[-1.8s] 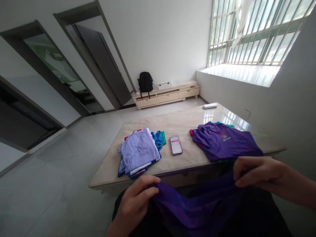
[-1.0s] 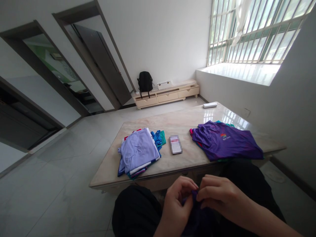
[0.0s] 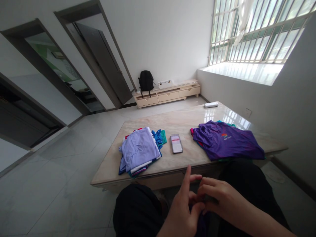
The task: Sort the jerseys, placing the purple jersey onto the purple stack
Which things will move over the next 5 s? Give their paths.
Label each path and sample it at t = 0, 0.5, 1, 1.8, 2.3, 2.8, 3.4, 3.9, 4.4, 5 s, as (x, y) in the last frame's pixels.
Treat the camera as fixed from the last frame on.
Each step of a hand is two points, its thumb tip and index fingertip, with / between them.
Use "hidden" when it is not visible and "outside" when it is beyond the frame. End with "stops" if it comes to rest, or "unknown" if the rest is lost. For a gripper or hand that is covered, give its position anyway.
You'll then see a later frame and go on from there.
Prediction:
purple patterned jersey: (203, 223) (205, 215) (200, 208) (200, 203) (207, 207) (204, 214) (207, 214) (205, 206) (205, 203) (193, 190)
left hand: (202, 206)/(188, 167) (202, 205)/(197, 181) (196, 204)/(193, 185) (185, 197)/(189, 199) (200, 211)/(201, 197) (193, 199)/(197, 196) (198, 203)/(201, 202) (201, 214)/(200, 216) (198, 219)/(196, 215) (160, 187)/(163, 186)
right hand: (202, 203)/(202, 204) (203, 195)/(205, 200) (202, 196)/(205, 199) (209, 185)/(209, 188) (205, 189)/(206, 193) (202, 195)/(203, 199) (202, 192)/(203, 196) (207, 187)/(207, 189) (210, 178)/(210, 179) (214, 177)/(211, 179)

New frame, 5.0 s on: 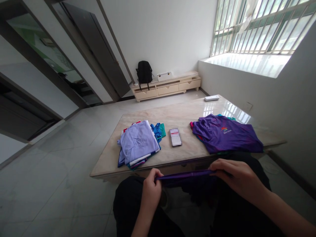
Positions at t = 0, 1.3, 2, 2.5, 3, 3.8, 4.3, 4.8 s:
purple patterned jersey: (193, 183) (195, 172) (199, 177) (218, 140) (232, 112) (221, 118) (219, 129) (219, 129)
left hand: (159, 179)/(162, 178) (164, 182)/(167, 173) (164, 151)/(167, 154) unknown
right hand: (214, 171)/(211, 172) (220, 157)/(219, 155) (238, 149)/(235, 148) unknown

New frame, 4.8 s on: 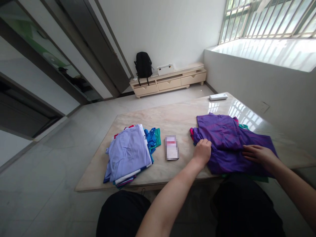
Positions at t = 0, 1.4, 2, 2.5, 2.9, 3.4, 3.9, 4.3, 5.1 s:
purple patterned jersey: (227, 142) (237, 147) (240, 151) stops
lavender jersey: (128, 151) (128, 151) (128, 151) (128, 151) (124, 153) (125, 152) (149, 214) (157, 207) (161, 194)
left hand: (209, 146)/(211, 147) (230, 172)/(226, 172) (219, 207)/(218, 183) (137, 171)/(134, 162) (133, 169)/(134, 168) (133, 169)/(131, 172) (167, 223)/(175, 212) (151, 181)/(152, 168) (157, 172)/(155, 173)
right hand: (244, 146)/(246, 148) (263, 158)/(267, 156) (220, 146)/(222, 137) (211, 145)/(209, 138) (173, 174)/(170, 172) (165, 197)/(161, 197) (159, 195)/(154, 211) (165, 202)/(161, 197) (173, 200)/(172, 196)

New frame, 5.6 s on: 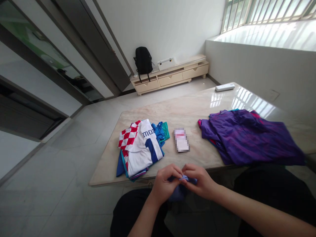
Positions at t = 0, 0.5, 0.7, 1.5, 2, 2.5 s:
lavender jersey: (180, 188) (186, 197) (187, 199) (197, 189) (197, 174) (197, 221)
left hand: (186, 178)/(182, 180) (184, 182)/(181, 184) (186, 180)/(183, 182) (190, 193)/(194, 189) (165, 176)/(172, 175) (171, 194)/(178, 193)
right hand: (182, 183)/(183, 182) (183, 186)/(184, 189) (184, 184)/(188, 189) (195, 164)/(192, 166) (207, 148)/(202, 148) (216, 175)/(210, 161)

